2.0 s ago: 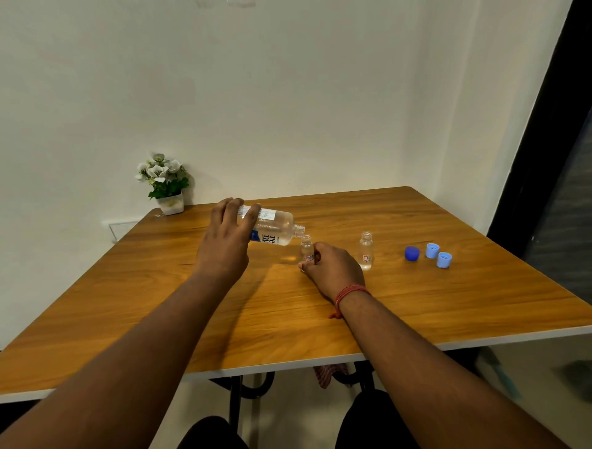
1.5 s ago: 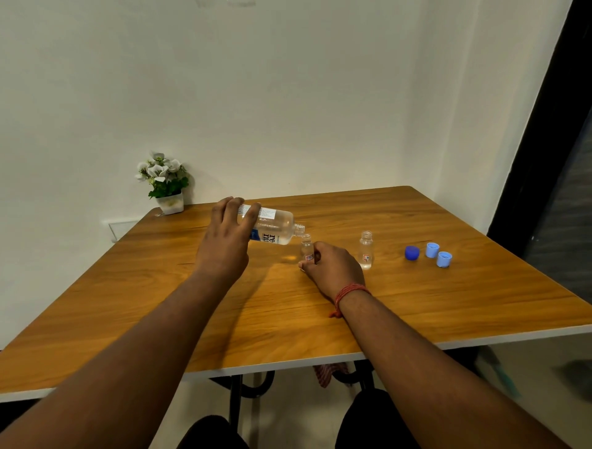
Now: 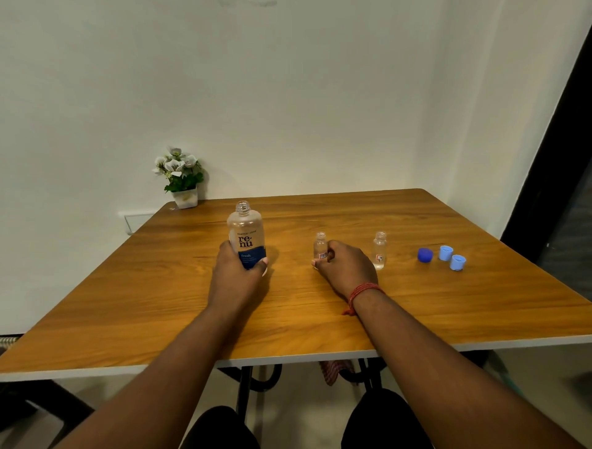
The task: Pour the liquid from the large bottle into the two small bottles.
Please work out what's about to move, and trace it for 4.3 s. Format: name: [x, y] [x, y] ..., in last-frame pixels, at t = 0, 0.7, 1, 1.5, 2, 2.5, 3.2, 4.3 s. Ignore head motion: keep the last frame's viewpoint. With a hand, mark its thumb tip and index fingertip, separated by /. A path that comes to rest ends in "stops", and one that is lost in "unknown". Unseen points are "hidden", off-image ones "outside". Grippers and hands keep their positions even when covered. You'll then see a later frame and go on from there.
large clear Renu bottle with blue label: [247, 239] [246, 240] [247, 239] [247, 240] [245, 252] [258, 259] [263, 257] [265, 247]
small clear bottle: [379, 251] [379, 251] [379, 251] [379, 250] [345, 267] [315, 269] stops
left hand: [266, 260]/[240, 241] [267, 265]/[235, 241] [264, 266]/[237, 243] [263, 266]/[239, 245] [256, 282]/[235, 251] [250, 289]/[235, 246] [239, 285]/[243, 241] [234, 269]/[248, 224]
right hand: [313, 258]/[323, 253] [323, 275]/[338, 255] [382, 273]/[395, 265] [368, 262]/[376, 254] [335, 284]/[341, 275] [307, 283]/[315, 273] stops

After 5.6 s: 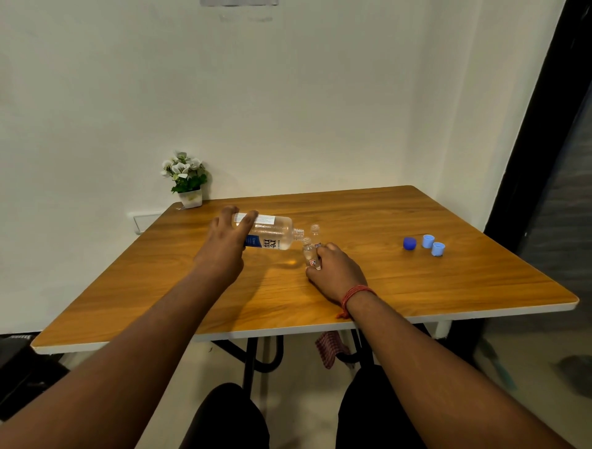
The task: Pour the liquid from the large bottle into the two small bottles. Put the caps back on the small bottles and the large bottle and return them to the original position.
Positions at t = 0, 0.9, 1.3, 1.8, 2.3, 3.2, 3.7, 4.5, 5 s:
large clear Renu bottle with blue label: [265, 231] [265, 230] [265, 229] [266, 238] [257, 241] [248, 242] stops
small clear bottle: [311, 255] [311, 255] [311, 254] [311, 256] [322, 250] [337, 238] stops
left hand: [236, 249]/[251, 209] [232, 246]/[253, 204] [233, 245]/[253, 203] [242, 258]/[251, 220] [254, 267]/[238, 233] [260, 266]/[240, 246] [253, 266]/[225, 247] [323, 259]/[303, 238] [323, 250]/[315, 242]
right hand: [308, 263]/[313, 260] [308, 264]/[313, 259] [308, 263]/[313, 258] [306, 265]/[313, 261] [317, 263]/[323, 256] [330, 251]/[340, 248] [332, 256]/[344, 248] [424, 250]/[452, 241] [424, 248]/[442, 249]

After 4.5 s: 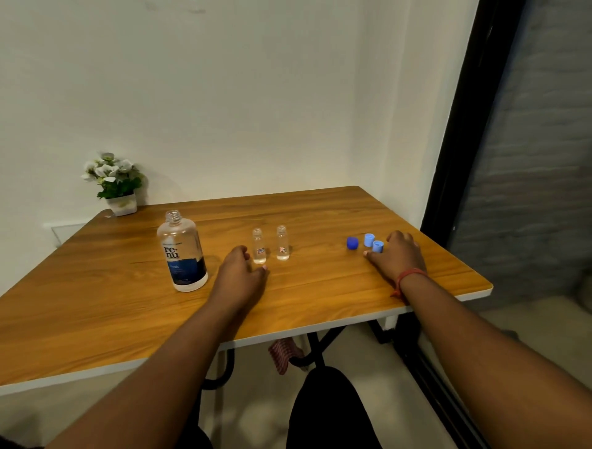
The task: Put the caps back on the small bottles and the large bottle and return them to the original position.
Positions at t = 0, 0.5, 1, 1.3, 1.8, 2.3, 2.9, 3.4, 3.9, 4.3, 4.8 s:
small clear bottle: [259, 246] [257, 247] [258, 257] [260, 264] [259, 264] [259, 263] [258, 265] [259, 265] [259, 265] [260, 265] [258, 259]
light blue cap: [377, 246] [376, 246] [313, 260] [281, 247] [272, 241] [255, 244] [253, 253] [254, 254] [254, 254] [254, 252] [256, 243]
left hand: [266, 264]/[245, 244] [267, 255]/[259, 247] [269, 268]/[261, 257] [270, 276]/[265, 268] [270, 276]/[265, 266] [269, 276]/[263, 262] [269, 276]/[263, 262] [270, 276]/[264, 263] [270, 275]/[263, 263] [270, 276]/[263, 265] [267, 271]/[262, 261]
right hand: [365, 249]/[390, 239] [366, 247]/[382, 246] [299, 267]/[318, 256] [274, 245]/[281, 246] [272, 246]/[263, 235] [265, 245]/[249, 244] [243, 241]/[264, 237] [250, 241]/[270, 240] [248, 243]/[255, 239] [251, 244]/[255, 241] [257, 240]/[260, 228]

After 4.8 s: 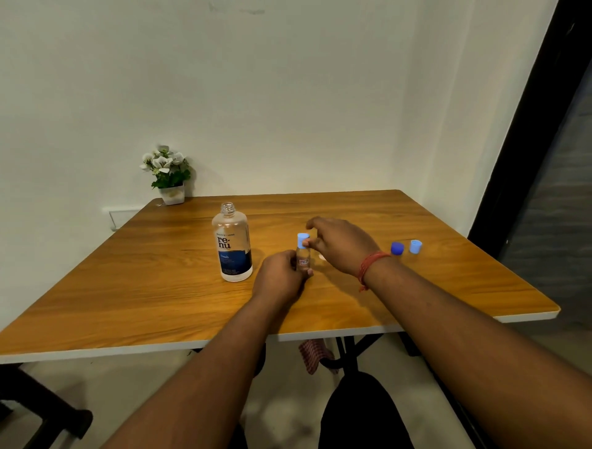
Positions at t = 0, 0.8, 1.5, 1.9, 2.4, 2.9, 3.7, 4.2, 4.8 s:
small clear bottle: [303, 256] [302, 245] stops
small clear bottle: [328, 243] [328, 243] [333, 240] [336, 240] [341, 248] stops
light blue cap: [415, 246] [416, 244] [414, 248] [415, 248] [392, 242] [349, 223] [340, 234] stops
left hand: [311, 268]/[306, 259] [308, 263]/[286, 252] [354, 268]/[336, 243] [355, 262]/[338, 243] [359, 272]/[346, 251] [348, 277]/[335, 269] [342, 260]/[331, 254] stops
right hand: [305, 237]/[307, 226] [409, 243]/[422, 231] [411, 250]/[414, 242] [410, 250]/[414, 241] [389, 243]/[386, 231] [350, 228]/[346, 219] [349, 229]/[331, 226] [327, 228]/[355, 232] [336, 229]/[344, 225]

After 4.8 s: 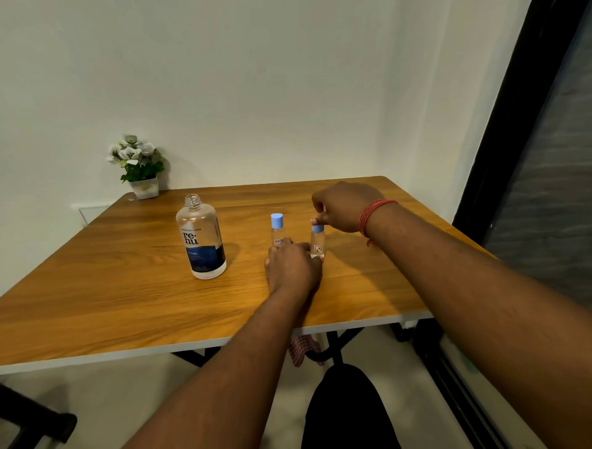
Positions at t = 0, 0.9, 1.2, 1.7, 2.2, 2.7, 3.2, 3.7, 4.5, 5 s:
small clear bottle: [317, 242] [317, 242] [316, 241] [308, 237] [304, 234] stops
dark blue cap: [380, 237] [380, 237] [380, 237] [380, 237] [380, 237] [372, 239] [365, 241] [250, 271] [192, 201] [192, 201]
light blue cap: [317, 227] [316, 224] [317, 222] [308, 219] [303, 217] stops
left hand: [319, 251]/[309, 244] [319, 249]/[310, 246] [318, 249]/[312, 249] [313, 264]/[302, 259] [219, 268]/[225, 264] [208, 265]/[179, 235] [218, 268]/[200, 239] [220, 274]/[202, 246] stops
right hand: [313, 219]/[322, 214] [315, 219]/[315, 218] [313, 227]/[315, 220] [307, 249]/[309, 240] [303, 245]/[304, 235] [342, 235]/[345, 216] [360, 241]/[362, 232] [242, 270]/[239, 262] [199, 192]/[181, 192] [192, 194]/[182, 193]

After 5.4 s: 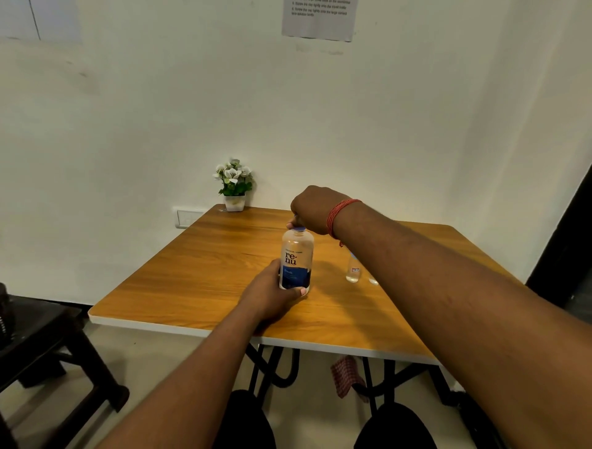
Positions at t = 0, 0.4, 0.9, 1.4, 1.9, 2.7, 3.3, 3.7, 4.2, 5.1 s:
large clear Renu bottle with blue label: [297, 258] [297, 258] [305, 252] [305, 249] [287, 238] [262, 201] [260, 193] stops
small clear bottle: [373, 280] [373, 280] [373, 280] [373, 280] [373, 280] [373, 280] [373, 280] [373, 280] [373, 280] [369, 260]
dark blue cap: [299, 226] [301, 220] [309, 217] [309, 215] [289, 206] [262, 178] [260, 173] stops
light blue cap: [381, 253] [381, 253] [381, 253] [381, 253] [381, 253] [381, 253] [381, 253] [381, 253] [381, 253] [372, 243]
left hand: [304, 289]/[291, 260] [306, 289]/[294, 262] [314, 285]/[298, 261] [312, 282]/[296, 258] [290, 269]/[280, 250] [265, 222]/[258, 214] [263, 214]/[254, 207] [260, 222]/[252, 219] [284, 258]/[283, 250] [359, 267]/[347, 265]
right hand: [287, 220]/[304, 218] [295, 216]/[307, 222] [377, 283]/[391, 301] [358, 293]/[371, 299] [290, 266]/[294, 252] [265, 217]/[271, 217] [264, 210]/[271, 211] [263, 220]/[271, 213] [279, 271]/[281, 250] [368, 274]/[373, 265]

